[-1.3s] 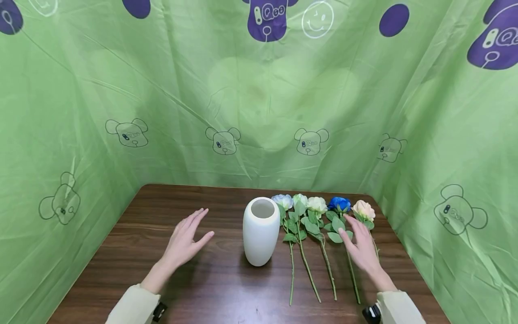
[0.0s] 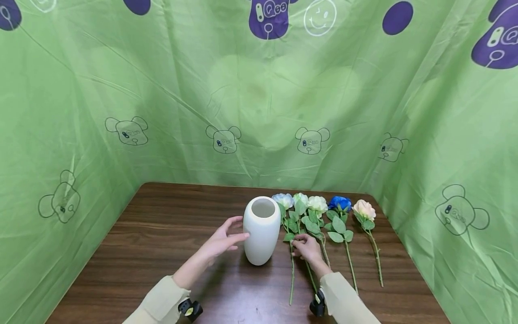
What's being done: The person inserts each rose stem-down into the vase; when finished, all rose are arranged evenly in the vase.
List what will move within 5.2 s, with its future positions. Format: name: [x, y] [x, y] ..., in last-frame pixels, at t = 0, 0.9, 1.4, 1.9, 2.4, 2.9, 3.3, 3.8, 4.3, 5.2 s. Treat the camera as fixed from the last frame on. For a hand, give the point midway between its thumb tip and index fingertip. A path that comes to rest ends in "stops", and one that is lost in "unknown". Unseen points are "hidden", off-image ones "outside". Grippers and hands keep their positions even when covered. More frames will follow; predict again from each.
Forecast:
pale blue rose: [287, 220] [286, 220] [286, 217] [294, 208] [310, 194] [332, 173] [341, 159] [339, 133] [268, 148] [251, 190]
right hand: [293, 241] [292, 240] [290, 238] [296, 236] [307, 224] [318, 203] [325, 183] [315, 165] [274, 186] [272, 198]

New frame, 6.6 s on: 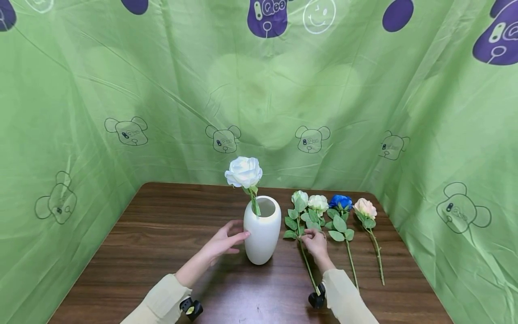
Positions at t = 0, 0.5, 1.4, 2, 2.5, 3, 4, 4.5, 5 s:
pale green rose: [298, 219] [298, 218] [302, 210] [315, 192] [331, 170] [358, 156] [271, 153] [273, 178] [270, 178]
right hand: [302, 236] [300, 240] [304, 231] [310, 221] [321, 203] [333, 176] [273, 196] [272, 203] [292, 200]

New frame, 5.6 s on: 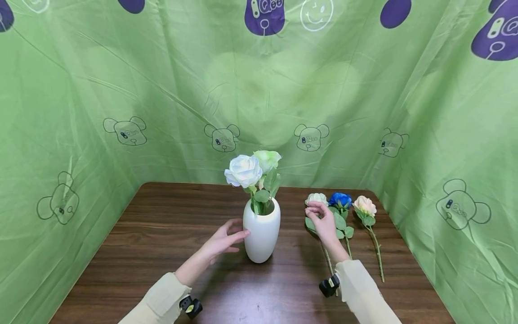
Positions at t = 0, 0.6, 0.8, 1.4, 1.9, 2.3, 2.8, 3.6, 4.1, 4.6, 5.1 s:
cream white rose: [316, 201] [316, 201] [316, 201] [314, 220] [316, 220] [316, 212] [318, 194] [334, 158] [343, 140] [318, 138] [287, 154]
right hand: [307, 208] [324, 222] [327, 228] [323, 241] [320, 239] [319, 234] [320, 221] [324, 192] [322, 170] [296, 176] [277, 198]

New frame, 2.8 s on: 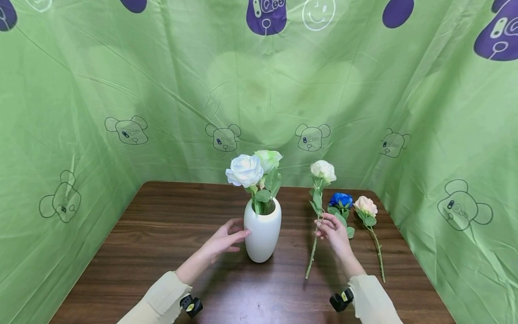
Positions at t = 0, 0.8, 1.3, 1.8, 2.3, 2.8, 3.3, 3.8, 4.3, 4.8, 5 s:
cream white rose: [319, 193] [335, 158] [344, 140] [319, 138] [288, 154] [285, 182] stops
right hand: [321, 221] [325, 192] [323, 170] [297, 176] [278, 198] [275, 208] [294, 208] [309, 217] [327, 229] [344, 236] [349, 238]

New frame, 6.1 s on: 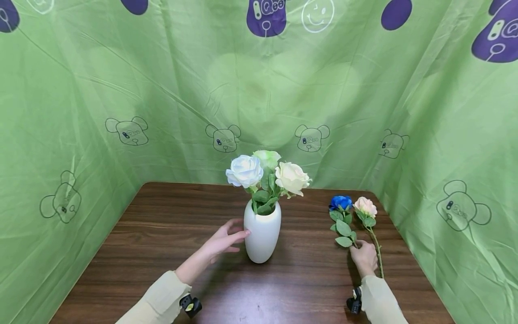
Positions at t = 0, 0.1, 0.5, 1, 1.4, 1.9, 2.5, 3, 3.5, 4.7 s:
deep blue rose: [344, 224] [342, 224] [338, 222] [330, 210] [322, 196] [324, 180] [359, 155] [362, 134] [269, 153] [251, 190]
right hand: [356, 247] [355, 247] [346, 244] [331, 233] [324, 226] [321, 216] [329, 189] [319, 168] [274, 193] [278, 197]

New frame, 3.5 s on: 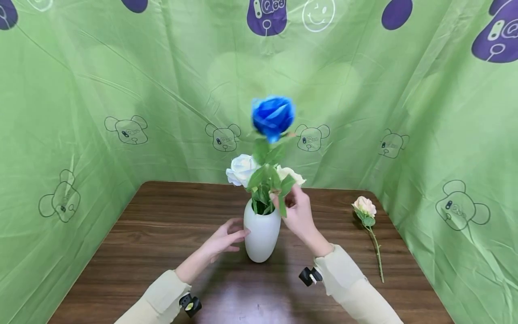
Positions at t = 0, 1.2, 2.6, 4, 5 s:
deep blue rose: [270, 153] [251, 190] [257, 179] [260, 196] [262, 196]
right hand: [274, 193] [278, 197] [260, 185] [267, 208] [333, 212]

